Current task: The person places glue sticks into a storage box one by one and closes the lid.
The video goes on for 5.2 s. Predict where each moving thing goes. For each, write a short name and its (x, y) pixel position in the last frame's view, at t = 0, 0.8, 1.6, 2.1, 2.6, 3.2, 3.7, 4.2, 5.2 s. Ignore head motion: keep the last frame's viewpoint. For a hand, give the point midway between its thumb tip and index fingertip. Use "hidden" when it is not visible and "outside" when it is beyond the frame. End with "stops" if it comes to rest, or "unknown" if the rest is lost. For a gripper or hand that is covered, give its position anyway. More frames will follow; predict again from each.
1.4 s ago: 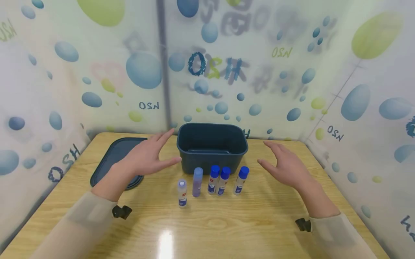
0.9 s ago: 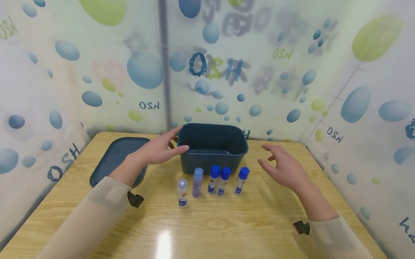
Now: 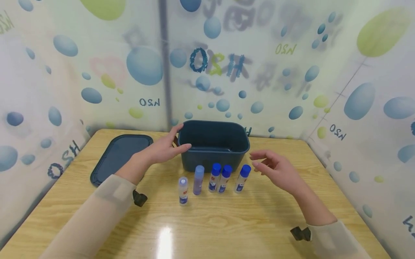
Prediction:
white glue stick with blue cap: (243, 178) (242, 178) (247, 171) (252, 148) (239, 133) (223, 129) (213, 130) (206, 131) (198, 138)
right hand: (248, 160) (241, 172) (246, 164) (252, 138) (240, 121) (222, 117) (210, 119) (202, 121) (195, 131)

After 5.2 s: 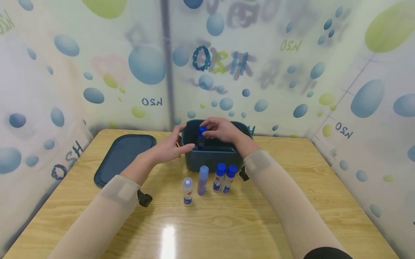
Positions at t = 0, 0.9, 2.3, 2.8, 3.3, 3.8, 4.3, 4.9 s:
white glue stick with blue cap: (229, 179) (229, 179) (229, 179) (229, 179) (229, 179) (229, 180) (230, 180) (241, 175)
right hand: (198, 131) (196, 130) (219, 137) (232, 158) (231, 169) (228, 173) (228, 174) (238, 168)

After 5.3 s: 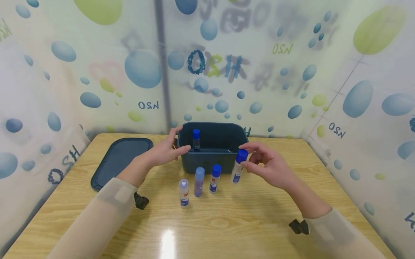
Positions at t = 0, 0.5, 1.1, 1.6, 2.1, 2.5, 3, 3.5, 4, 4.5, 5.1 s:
white glue stick with blue cap: (239, 166) (239, 144) (229, 130) (216, 133) (210, 136) stops
right hand: (238, 158) (241, 133) (230, 119) (215, 123) (207, 126) (207, 129) (206, 133) (207, 133) (206, 133) (206, 132) (208, 124)

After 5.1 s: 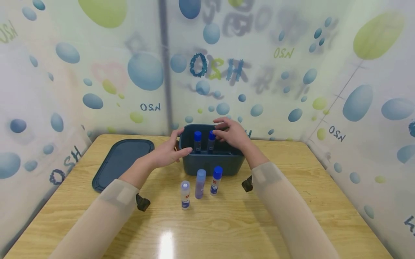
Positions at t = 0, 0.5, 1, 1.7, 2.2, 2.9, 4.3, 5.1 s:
white glue stick with blue cap: (216, 181) (216, 181) (216, 181) (216, 181) (216, 181) (216, 181) (231, 172) (243, 148)
right hand: (210, 126) (215, 128) (224, 143) (230, 165) (221, 172) (214, 172) (230, 164) (246, 136)

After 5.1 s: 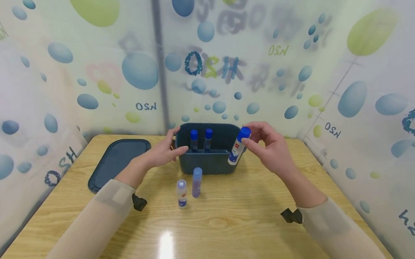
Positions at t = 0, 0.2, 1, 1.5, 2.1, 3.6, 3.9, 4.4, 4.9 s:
white glue stick with blue cap: (239, 146) (240, 135) (233, 130) (224, 134) (222, 139) stops
right hand: (241, 134) (243, 124) (233, 118) (223, 125) (221, 130) stops

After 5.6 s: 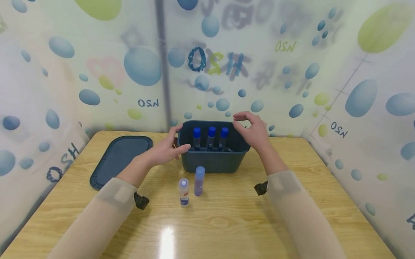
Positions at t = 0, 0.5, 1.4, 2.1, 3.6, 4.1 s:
light blue and purple glue stick: (199, 181) (199, 181) (199, 181) (199, 181) (209, 133) (202, 136)
right hand: (230, 120) (222, 141) (198, 173) (196, 175) (209, 123) (200, 127)

